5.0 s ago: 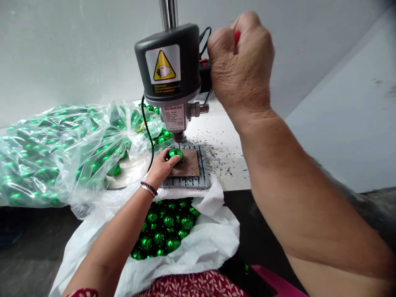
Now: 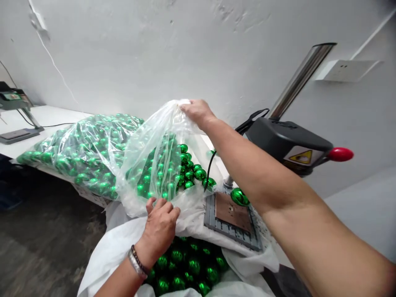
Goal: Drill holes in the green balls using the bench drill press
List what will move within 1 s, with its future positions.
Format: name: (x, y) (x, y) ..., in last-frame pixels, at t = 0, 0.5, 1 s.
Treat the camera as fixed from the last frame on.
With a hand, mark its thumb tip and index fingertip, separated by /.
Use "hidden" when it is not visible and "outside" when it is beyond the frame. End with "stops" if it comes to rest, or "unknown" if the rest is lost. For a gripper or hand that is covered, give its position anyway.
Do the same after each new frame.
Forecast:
left hand: (169, 211)/(175, 214) (150, 202)/(150, 200) (132, 201)/(129, 202)
right hand: (180, 108)/(181, 112) (176, 100)/(177, 104) unknown

